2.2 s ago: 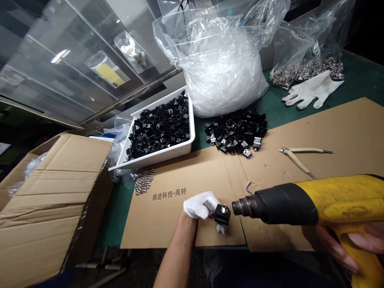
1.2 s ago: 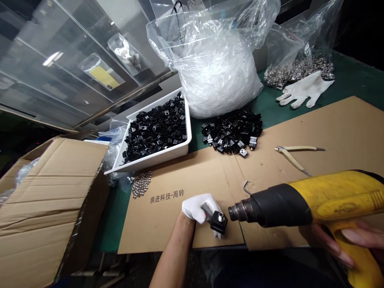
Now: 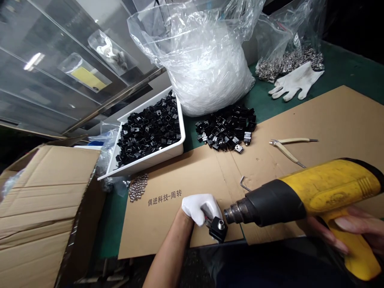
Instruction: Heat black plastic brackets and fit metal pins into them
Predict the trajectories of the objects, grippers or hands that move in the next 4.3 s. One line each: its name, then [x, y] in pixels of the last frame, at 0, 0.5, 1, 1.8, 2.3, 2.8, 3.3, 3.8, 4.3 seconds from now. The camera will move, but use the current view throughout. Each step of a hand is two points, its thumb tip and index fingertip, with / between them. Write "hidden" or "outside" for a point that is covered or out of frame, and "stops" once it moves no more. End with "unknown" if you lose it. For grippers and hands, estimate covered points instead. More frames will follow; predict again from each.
yellow and black heat gun: [315, 190] [316, 190] [316, 189] [319, 185] [320, 182] stops
red-handled pliers: [208, 222] [208, 222] [208, 223] [209, 212] [211, 209] [213, 208] stops
black plastic bracket: [218, 230] [218, 229] [219, 229] [218, 209] [218, 201] [220, 199] stops
small metal pin: [221, 226] [221, 225] [221, 225] [219, 204] [219, 196] [220, 194] stops
left hand: [199, 225]/[213, 235] [202, 224]/[213, 235] [200, 226]/[212, 235] [199, 213]/[219, 223] [203, 210]/[223, 218] stops
right hand: [338, 221]/[328, 240] [340, 223]/[329, 240] [340, 222]/[328, 240] [339, 217]/[325, 230] [339, 214]/[326, 230] stops

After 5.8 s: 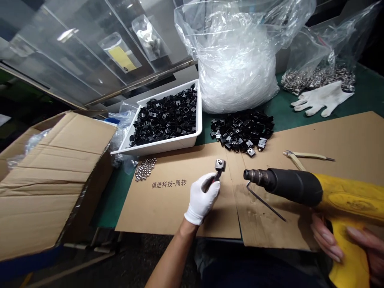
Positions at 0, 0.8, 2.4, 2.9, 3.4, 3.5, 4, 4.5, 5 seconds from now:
red-handled pliers: [212, 179] [222, 184] hidden hidden [220, 186] [221, 185] [222, 183] [227, 179] [228, 180]
black plastic bracket: [220, 165] [233, 173] hidden hidden [232, 175] [233, 175] [233, 173] [236, 167] [237, 167]
small metal pin: [221, 162] [235, 170] hidden hidden [234, 173] [234, 172] [235, 170] [239, 164] [240, 164]
left hand: [219, 183]/[220, 178] [226, 188]/[222, 178] unknown

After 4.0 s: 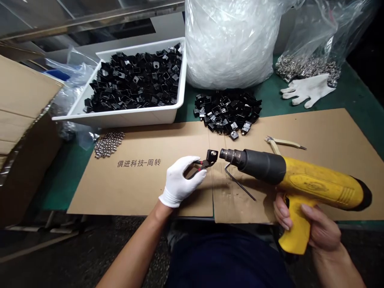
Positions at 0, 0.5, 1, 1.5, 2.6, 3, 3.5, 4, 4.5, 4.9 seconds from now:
red-handled pliers: [199, 166] [205, 163] [206, 163] [206, 163] [208, 163] [207, 164] [208, 165] [210, 164] stops
black plastic bracket: [212, 156] [216, 150] [217, 150] [217, 151] [214, 149] [212, 153] [213, 153] [215, 152] stops
small metal pin: [214, 154] [219, 147] [220, 147] [220, 148] [216, 148] [214, 152] [216, 151] [218, 151] stops
left hand: [203, 171]/[199, 161] [209, 168]/[202, 157] stops
right hand: [303, 206]/[281, 195] [306, 207]/[281, 193] [306, 207]/[282, 193] [306, 206]/[282, 194] [310, 208]/[284, 194] [308, 207]/[285, 201] [307, 207]/[284, 201] [308, 208]/[282, 195] [309, 210]/[286, 208] [308, 209]/[288, 214]

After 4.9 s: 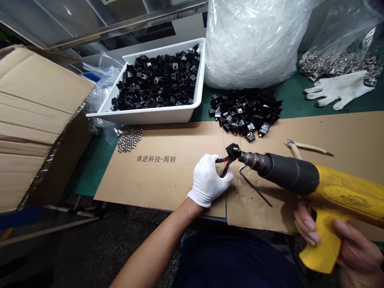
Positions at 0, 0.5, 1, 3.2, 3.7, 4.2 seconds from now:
yellow and black heat gun: [332, 190] [335, 191] [331, 199] hidden hidden hidden
red-handled pliers: [226, 163] [226, 163] [221, 165] [215, 173] [205, 184] [195, 196]
black plastic bracket: [233, 151] [233, 150] [222, 154] [221, 154] [209, 163] [197, 171]
small metal pin: [236, 150] [236, 148] [225, 152] [221, 150] [209, 158] [196, 166]
left hand: [225, 168]/[220, 160] [225, 169]/[219, 162] [224, 168]/[216, 164] [220, 177]/[221, 163] unknown
right hand: [337, 221]/[311, 223] [338, 223]/[307, 209] [332, 231]/[308, 237] unknown

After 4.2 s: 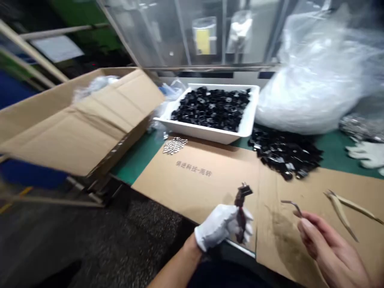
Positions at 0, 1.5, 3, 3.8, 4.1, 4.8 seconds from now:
red-handled pliers: [240, 213] [255, 218] [252, 211] [252, 208] [253, 209] [247, 208]
black plastic bracket: [245, 190] [269, 210] [264, 199] [263, 193] [262, 192] [259, 198]
L-shaped hex key: hidden [297, 219] [286, 211] [281, 206] [278, 203] [288, 206]
small metal pin: [245, 185] [273, 207] [267, 196] [267, 191] [265, 188] [264, 197]
left hand: [241, 208]/[253, 222] [259, 225]/[257, 215] [246, 220]/[249, 219] [248, 217]/[251, 218] [251, 219]/[255, 219] [239, 212]/[242, 213]

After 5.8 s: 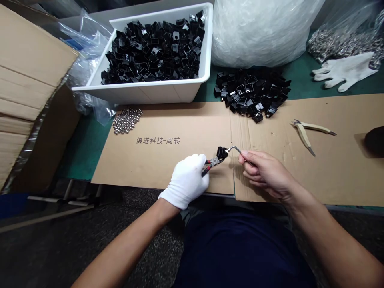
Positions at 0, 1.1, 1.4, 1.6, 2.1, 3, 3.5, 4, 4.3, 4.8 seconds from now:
red-handled pliers: [211, 164] [152, 165] [150, 165] [154, 166] [154, 166] [154, 162] [132, 92] [177, 110] [214, 116] [219, 117]
black plastic bracket: [221, 153] [149, 148] [145, 149] [151, 150] [151, 150] [152, 145] [125, 59] hidden hidden hidden
L-shaped hex key: [241, 153] [171, 140] [148, 131] [141, 126] [133, 128] [142, 125] [178, 135] [217, 145] [239, 151] [238, 153]
small metal pin: [228, 150] [159, 138] [137, 130] [136, 126] [127, 128] hidden hidden hidden hidden hidden
left hand: [203, 170]/[203, 169] [156, 166]/[151, 167] [154, 169]/[148, 169] [157, 170]/[151, 168] [158, 170]/[150, 166] [156, 168]/[152, 160] [143, 110]/[148, 107] [183, 120]/[184, 118] [211, 127]/[205, 122] [219, 124]/[210, 118]
right hand: [242, 152]/[242, 162] [168, 137]/[167, 141] [139, 128]/[141, 132] [134, 126]/[139, 127] [129, 133]/[134, 131] [138, 127]/[147, 128] unknown

